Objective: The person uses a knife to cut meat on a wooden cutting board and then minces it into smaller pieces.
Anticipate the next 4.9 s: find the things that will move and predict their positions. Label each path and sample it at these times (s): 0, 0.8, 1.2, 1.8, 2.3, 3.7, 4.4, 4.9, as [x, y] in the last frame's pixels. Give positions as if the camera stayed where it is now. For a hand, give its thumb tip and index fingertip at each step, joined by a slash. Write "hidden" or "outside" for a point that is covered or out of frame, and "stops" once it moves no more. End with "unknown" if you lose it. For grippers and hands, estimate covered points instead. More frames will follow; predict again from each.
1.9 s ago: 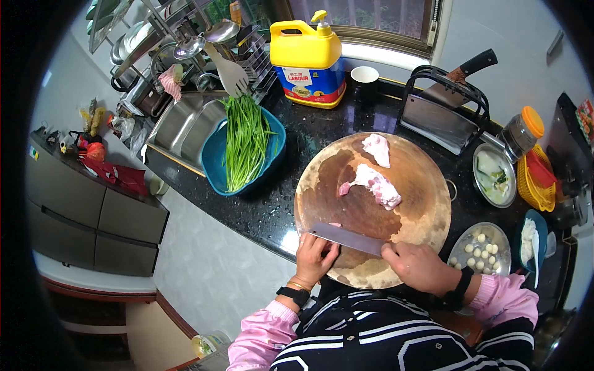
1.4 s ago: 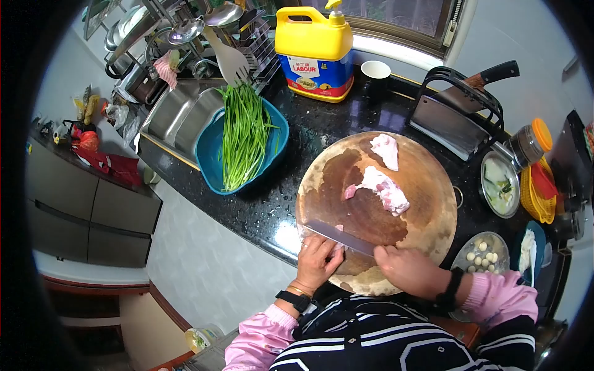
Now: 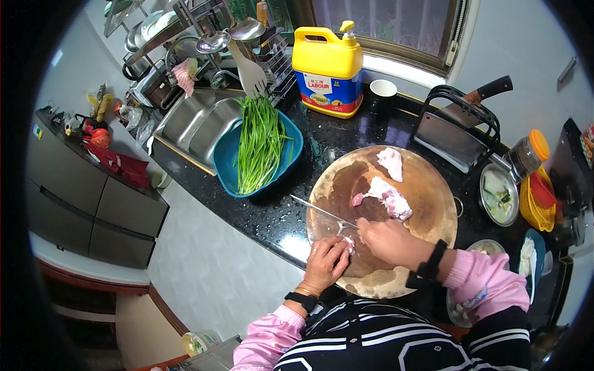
steel cleaver: [331, 220] [329, 234] [334, 228] [328, 236] [339, 242] [351, 254] [344, 244] [339, 248]
left hand: [347, 252]/[347, 244] [344, 253]/[343, 245] [346, 253]/[345, 244] [345, 254]/[342, 249] [345, 256]/[345, 249] [343, 257]/[341, 253] stops
right hand: [364, 237]/[368, 231] [364, 254]/[365, 247] [370, 247]/[375, 243] [365, 256]/[366, 249] [382, 259]/[383, 255] [388, 279]/[389, 275] [385, 263]/[385, 258] [373, 269]/[372, 259]

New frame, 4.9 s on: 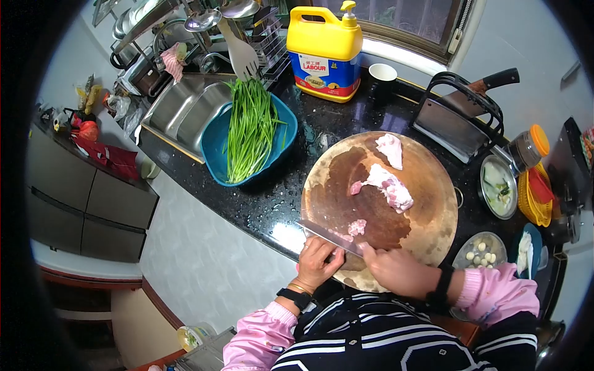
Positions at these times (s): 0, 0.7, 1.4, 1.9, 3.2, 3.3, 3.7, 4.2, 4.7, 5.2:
steel cleaver: [337, 240] [350, 251] [324, 210] [351, 250] [346, 249] [330, 240] [334, 225] [348, 251] [314, 221] [340, 230]
small portion of pink pork: [350, 234] [351, 235] [344, 242] [354, 238] [352, 236] [352, 235] [344, 242] [355, 236] [338, 249] [351, 236]
right hand: [373, 263]/[372, 252] [391, 271]/[391, 264] [357, 233]/[359, 225] [392, 272]/[392, 266] [384, 270]/[384, 264] [369, 263]/[367, 254] [371, 246]/[375, 241] [392, 275]/[391, 267] [341, 242]/[347, 235] [381, 255]/[379, 245]

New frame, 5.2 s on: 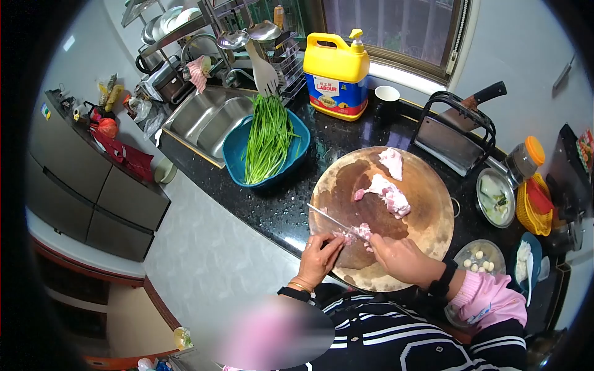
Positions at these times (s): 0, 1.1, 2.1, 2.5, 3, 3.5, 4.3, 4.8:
steel cleaver: [343, 227] [322, 218] [317, 224] [345, 236] [338, 240] [339, 231] [321, 219] [349, 250]
small portion of pink pork: [353, 236] [341, 237] [352, 231] [358, 235] [358, 235] [355, 233] [340, 239] [360, 237]
right hand: [378, 252]/[377, 243] [351, 237]/[354, 230] [347, 245]/[349, 240] [383, 258]/[382, 252] [372, 263]/[372, 257] [379, 251]/[377, 245] [349, 240]/[352, 234] [388, 270]/[388, 266]

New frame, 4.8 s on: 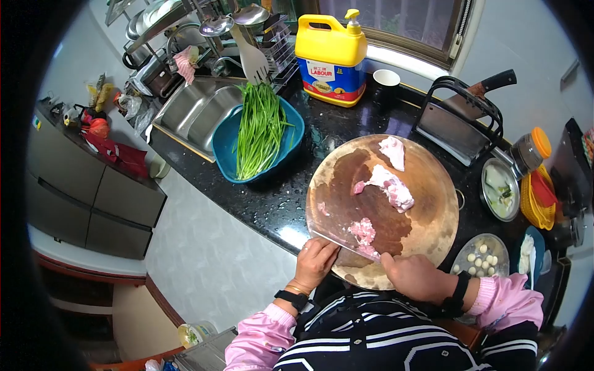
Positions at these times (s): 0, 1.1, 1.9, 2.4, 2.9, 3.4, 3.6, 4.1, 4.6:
steel cleaver: [350, 249] [345, 239] [320, 229] [349, 251] [344, 239] [361, 230] [367, 224] [355, 243] [347, 245]
right hand: [391, 270]/[391, 266] [384, 259]/[385, 253] [357, 250]/[357, 242] [392, 273]/[390, 266] [380, 262]/[381, 256] [391, 257]/[398, 252] [396, 252]/[403, 248] [390, 265]/[394, 261] [387, 271]/[386, 265]

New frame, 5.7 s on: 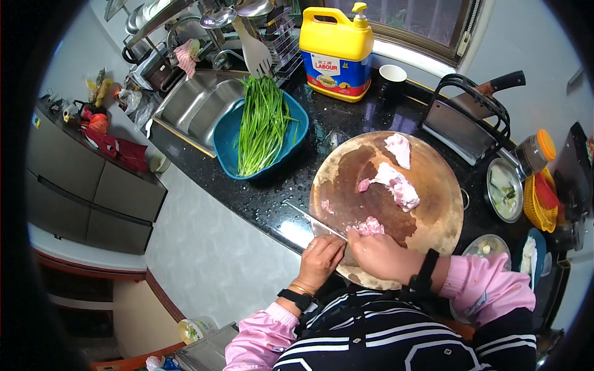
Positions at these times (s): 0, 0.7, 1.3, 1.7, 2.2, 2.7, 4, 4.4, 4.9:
steel cleaver: [323, 226] [349, 248] [329, 220] [349, 232] [350, 248] [321, 233] [320, 217] [382, 206] [382, 207]
small portion of pink pork: [368, 228] [366, 232] [336, 243] [366, 229] [367, 232] [367, 230] [339, 241] [364, 232] [359, 232]
left hand: [341, 249]/[342, 240] [336, 251]/[338, 243] [334, 254]/[339, 245] [337, 249]/[339, 244] [341, 251]/[341, 244] [339, 252]/[340, 244] [337, 254]/[339, 245] [343, 236]/[336, 216] [336, 231]/[336, 218]
right hand: [356, 248]/[358, 241] [388, 269]/[389, 262] [358, 240]/[364, 233] [381, 253]/[384, 247] [390, 269]/[389, 263] [356, 254]/[358, 249] [348, 239]/[354, 231] [403, 237]/[408, 239] [400, 235]/[398, 236]

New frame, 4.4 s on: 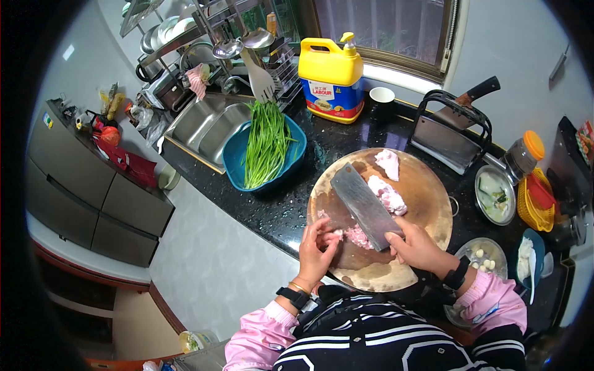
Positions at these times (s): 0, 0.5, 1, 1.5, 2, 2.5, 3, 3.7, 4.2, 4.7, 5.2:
steel cleaver: [368, 210] [368, 211] [370, 224] [391, 247] [375, 243] [384, 239] [352, 244] [405, 240] [411, 253] [422, 247] [387, 250]
large fatty pork piece: [388, 195] [388, 195] [388, 195] [388, 195] [388, 195] [388, 195] [388, 195] [388, 195] [389, 197] [371, 175] [330, 190]
left hand: [336, 240]/[329, 221] [330, 236]/[330, 225] [315, 207]/[342, 210] [333, 217]/[336, 206] [322, 222]/[325, 211] [336, 231]/[333, 207] [309, 232]/[301, 213] [347, 223]/[350, 206] [379, 204]/[393, 181] [370, 166]/[372, 163] [324, 176]/[332, 173]
right hand: [387, 236]/[393, 240] [385, 236]/[386, 238] [388, 243]/[384, 247] [416, 271]/[420, 267] [400, 265]/[404, 260] [407, 262]/[411, 258] [382, 267]/[386, 260] [424, 266]/[429, 264] [429, 282]/[434, 281] [434, 275]/[439, 275] [407, 276]/[411, 273]

